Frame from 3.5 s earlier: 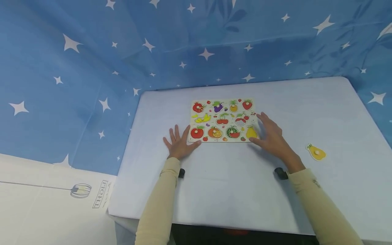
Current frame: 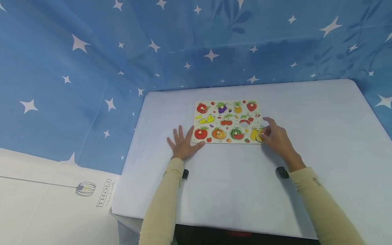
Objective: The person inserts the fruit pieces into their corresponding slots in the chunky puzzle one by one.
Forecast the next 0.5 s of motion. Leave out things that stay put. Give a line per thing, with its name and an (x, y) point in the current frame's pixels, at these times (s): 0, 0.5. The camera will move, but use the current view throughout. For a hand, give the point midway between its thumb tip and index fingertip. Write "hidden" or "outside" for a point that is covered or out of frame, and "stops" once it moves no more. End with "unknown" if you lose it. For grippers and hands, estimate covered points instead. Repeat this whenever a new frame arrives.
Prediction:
right hand: (266, 127) (258, 126)

